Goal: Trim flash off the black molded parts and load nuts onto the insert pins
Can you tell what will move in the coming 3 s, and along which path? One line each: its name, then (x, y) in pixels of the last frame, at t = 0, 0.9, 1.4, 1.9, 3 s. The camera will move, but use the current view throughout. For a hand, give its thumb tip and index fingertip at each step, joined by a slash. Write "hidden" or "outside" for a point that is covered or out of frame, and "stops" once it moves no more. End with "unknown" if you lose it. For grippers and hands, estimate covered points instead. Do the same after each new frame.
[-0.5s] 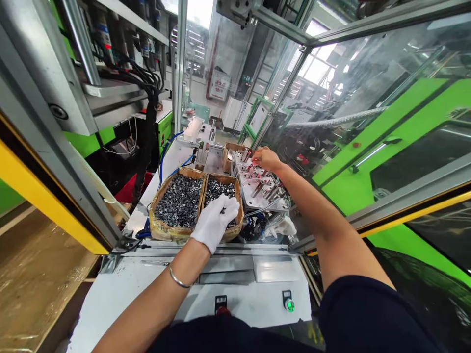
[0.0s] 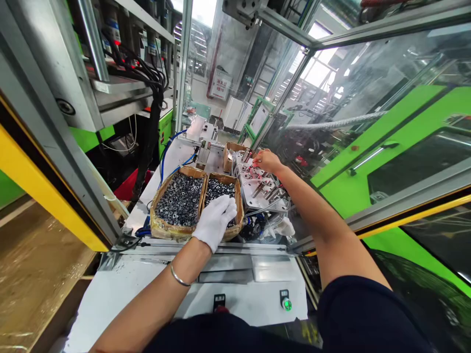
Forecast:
left hand: (226, 199)/(228, 197) (229, 201)/(229, 196) (227, 192)/(231, 196) (235, 189)/(231, 200) (233, 192)/(232, 198)
right hand: (254, 164)/(252, 164) (256, 172)/(253, 174) (253, 176)/(250, 174) (232, 196)/(230, 197) (242, 185)/(240, 183)

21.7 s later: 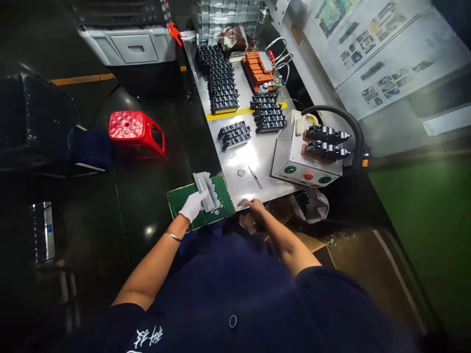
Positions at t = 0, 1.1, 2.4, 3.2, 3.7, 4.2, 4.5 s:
black molded plastic housing: (206, 191) (246, 197) (250, 220) stops
slim metal trimming knife: (255, 177) (264, 183) (275, 185) (284, 204) (282, 213) stops
left hand: (210, 189)/(213, 190) (239, 185)/(244, 187) (248, 209)/(240, 181) (248, 215)/(241, 187) stops
right hand: (246, 202)/(249, 201) (260, 183)/(250, 191) (276, 185)/(278, 194) (283, 208)/(292, 214) (277, 217)/(290, 218) (279, 215)/(292, 219) (280, 216)/(294, 222)

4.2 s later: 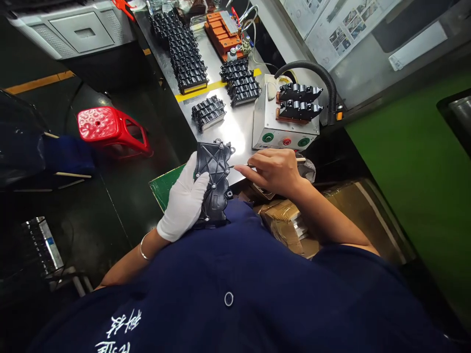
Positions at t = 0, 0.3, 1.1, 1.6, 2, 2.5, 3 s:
black molded plastic housing: (213, 183) (211, 182) (215, 184) (217, 184) (209, 176) (203, 179) (211, 190)
slim metal trimming knife: (245, 166) (244, 169) (244, 180) (250, 169) (251, 153) (242, 141) hidden
left hand: (206, 174)/(200, 150) (205, 174)/(196, 150) (208, 177)/(201, 152) (211, 176)/(205, 153) (206, 172)/(198, 148) (207, 166)/(205, 149) (212, 177)/(217, 161)
right hand: (235, 168)/(254, 173) (235, 168)/(256, 175) (239, 178)/(258, 191) (243, 170)/(259, 182) (251, 156)/(247, 164) (240, 144)/(235, 150) (228, 161)/(234, 169)

